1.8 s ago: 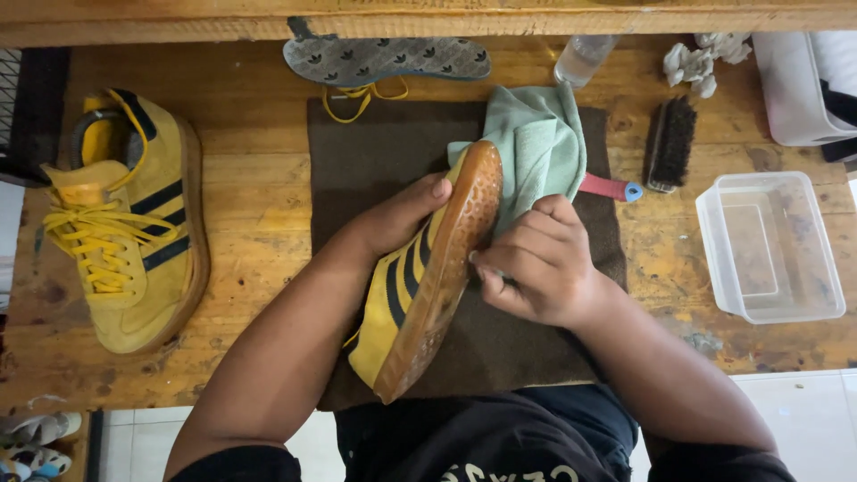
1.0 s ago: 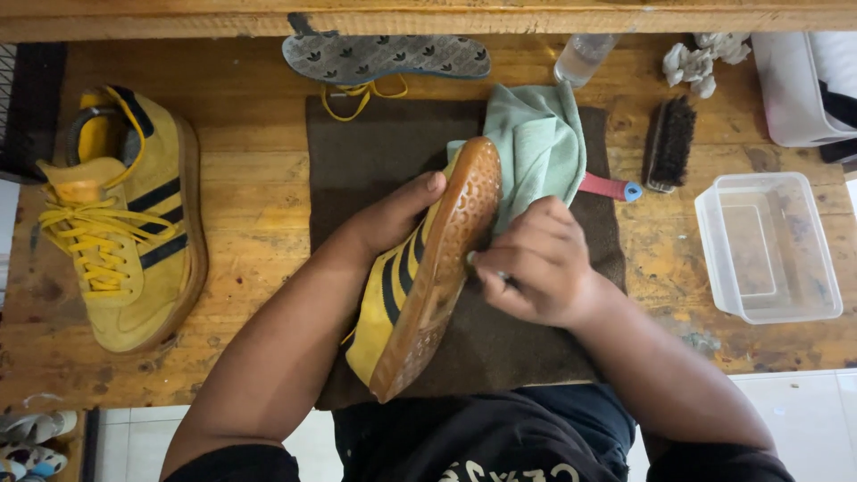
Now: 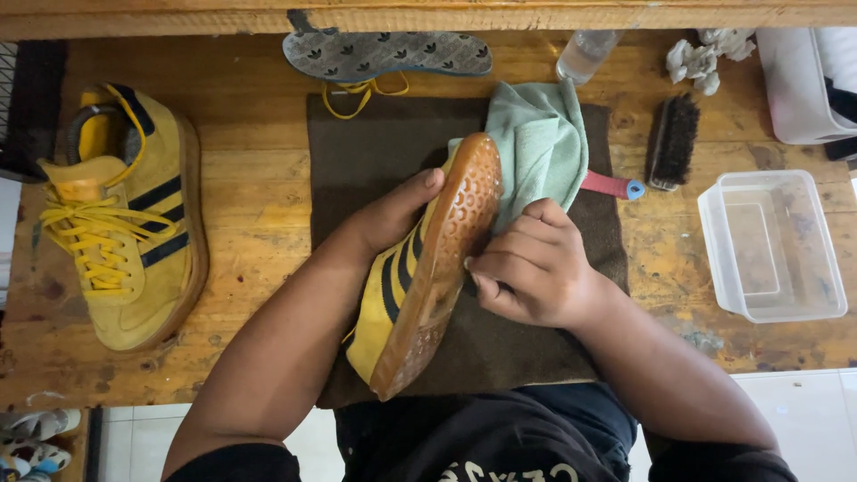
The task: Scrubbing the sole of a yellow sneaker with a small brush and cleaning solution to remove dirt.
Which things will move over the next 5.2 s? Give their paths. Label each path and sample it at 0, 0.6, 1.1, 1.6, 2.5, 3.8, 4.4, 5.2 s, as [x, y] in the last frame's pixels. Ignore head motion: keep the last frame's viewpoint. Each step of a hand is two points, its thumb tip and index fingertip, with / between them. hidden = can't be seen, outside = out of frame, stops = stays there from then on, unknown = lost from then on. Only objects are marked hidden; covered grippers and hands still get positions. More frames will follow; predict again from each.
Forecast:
left hand: [445, 174]/[483, 187] [453, 178]/[487, 191] [453, 180]/[481, 182] [435, 160]/[482, 182] [433, 161]/[482, 187] [433, 168]/[475, 192] [434, 171]/[478, 193] [444, 174]/[483, 195]
right hand: [472, 273]/[476, 274] [469, 278]/[475, 278] [476, 280]/[480, 275] [477, 264]/[484, 264] [489, 242]/[499, 243] [502, 220]/[507, 220] stops

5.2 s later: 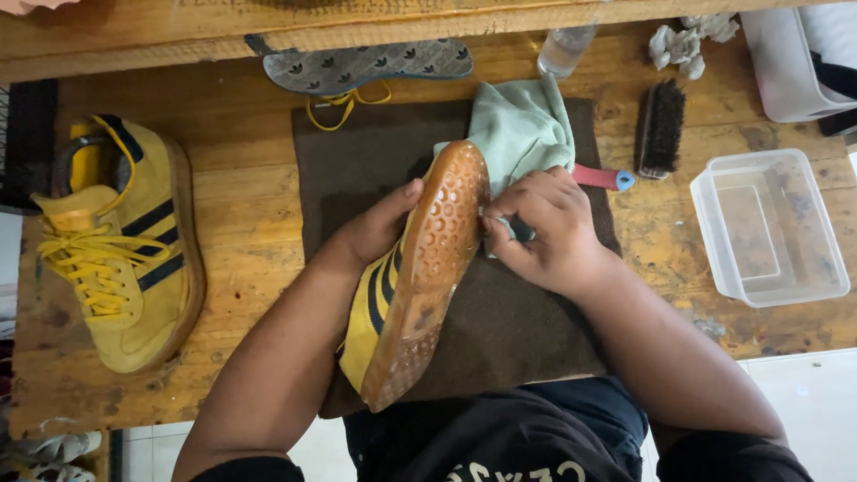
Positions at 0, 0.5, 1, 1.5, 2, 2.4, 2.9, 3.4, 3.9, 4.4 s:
right hand: [485, 221]/[494, 220] [487, 228]/[490, 222] [482, 231]/[492, 224] [472, 246]/[483, 242] [467, 253]/[476, 249] [463, 256]/[474, 255] [475, 249]/[483, 244] [476, 247]/[482, 244] [469, 253]/[478, 248] [479, 243]/[489, 239]

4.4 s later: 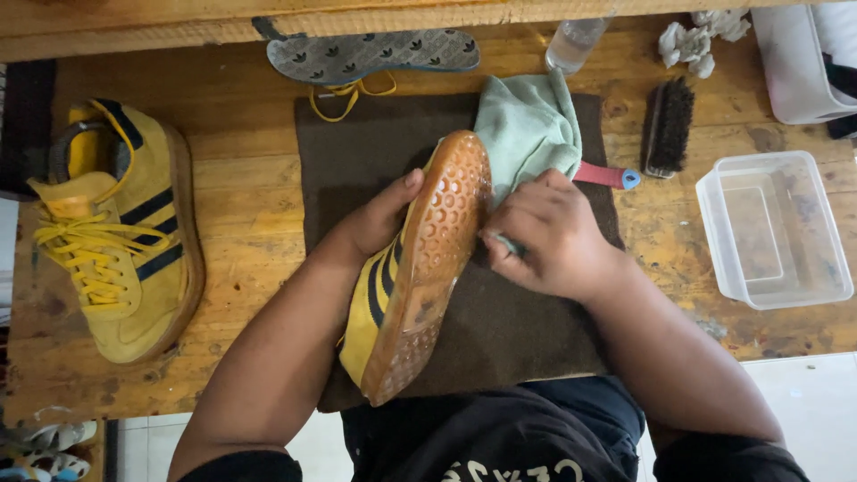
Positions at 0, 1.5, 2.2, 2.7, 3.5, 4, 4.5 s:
mint green cloth: [529, 131] [538, 127] [543, 124] stops
left hand: [428, 172]/[474, 189] [429, 176]/[467, 188] [438, 188]/[477, 192] [436, 190]/[474, 185] stops
right hand: [484, 239]/[494, 235] [505, 194]/[508, 195] [514, 187]/[513, 192] [506, 196]/[505, 198] [511, 191]/[512, 191] [513, 182]/[516, 176] [514, 179]/[516, 175]

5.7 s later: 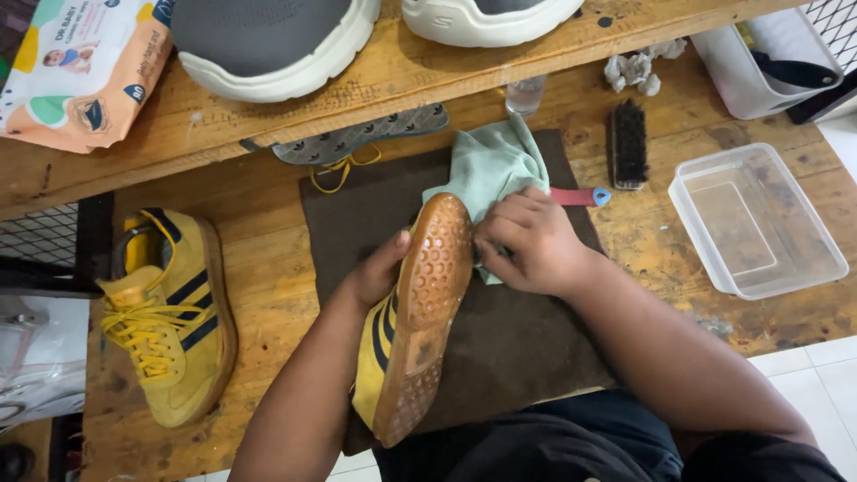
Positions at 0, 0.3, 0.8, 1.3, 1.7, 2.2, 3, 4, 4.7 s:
left hand: [412, 228]/[452, 226] [417, 236]/[458, 231] [417, 233]/[457, 229] [419, 235]/[459, 229] [421, 234]/[459, 231] [421, 236]/[468, 232] stops

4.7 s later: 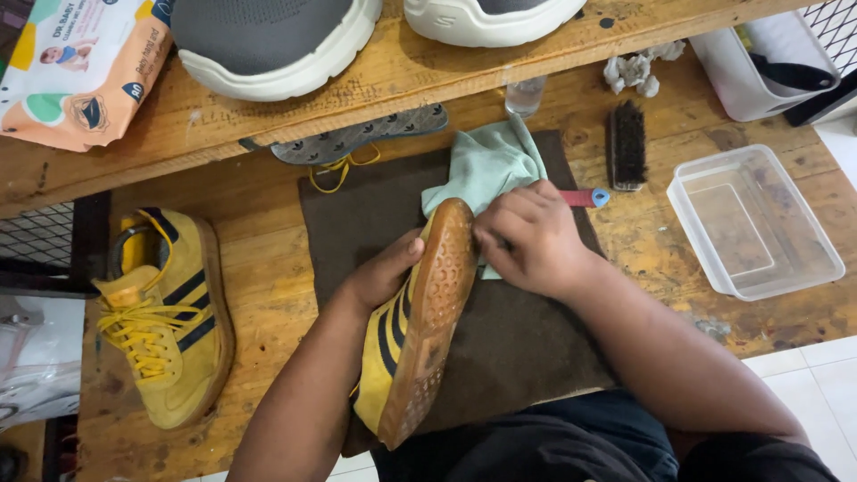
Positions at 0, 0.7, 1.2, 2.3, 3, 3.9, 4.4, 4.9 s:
right hand: [475, 234]/[482, 233] [481, 219]/[480, 222] [481, 221]/[487, 225] [477, 221]/[482, 221] [473, 235]/[478, 237] [469, 258]/[472, 256] [468, 254]/[475, 253] [459, 274]/[463, 271]

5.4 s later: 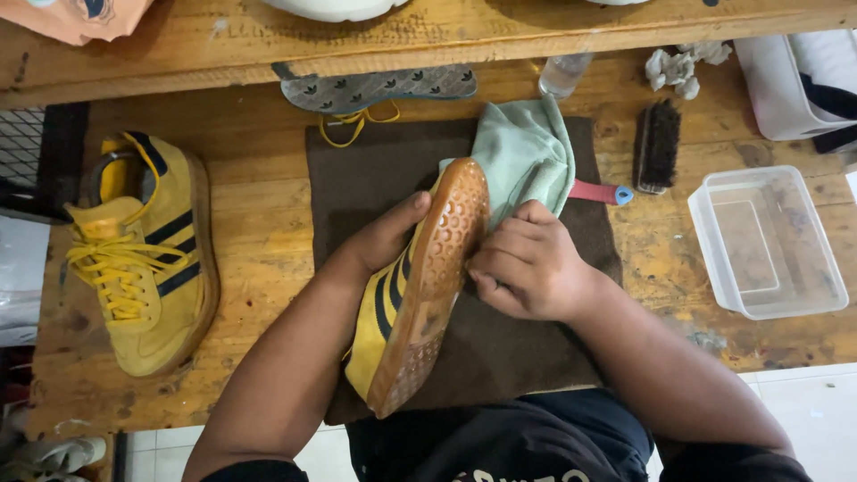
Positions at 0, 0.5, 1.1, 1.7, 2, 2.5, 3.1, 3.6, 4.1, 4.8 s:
yellow sneaker with black stripes and gum sole: [416, 287] [418, 287] [418, 287] [419, 287] [417, 283] [394, 251] [402, 242] [404, 241] [417, 234] [459, 296]
mint green cloth: [524, 158] [518, 160] [518, 161] [517, 162] [519, 154] [510, 181] [491, 130] [464, 120] [476, 118] [476, 118]
left hand: [434, 195]/[472, 210] [433, 197]/[469, 217] [431, 199]/[471, 217] [435, 201]/[476, 213] [422, 188]/[466, 203] [354, 143]/[435, 146] [349, 143]/[417, 126] [342, 145]/[396, 121] [326, 161]/[371, 121] [374, 173]/[474, 179]
right hand: [469, 273]/[478, 272] [469, 273]/[471, 272] [467, 282]/[471, 278] [462, 288]/[467, 281] [496, 237]/[511, 231] [507, 202]/[500, 192] [549, 113]/[555, 107] [513, 131]/[517, 119] [481, 381]/[501, 243] [574, 295]/[555, 252]

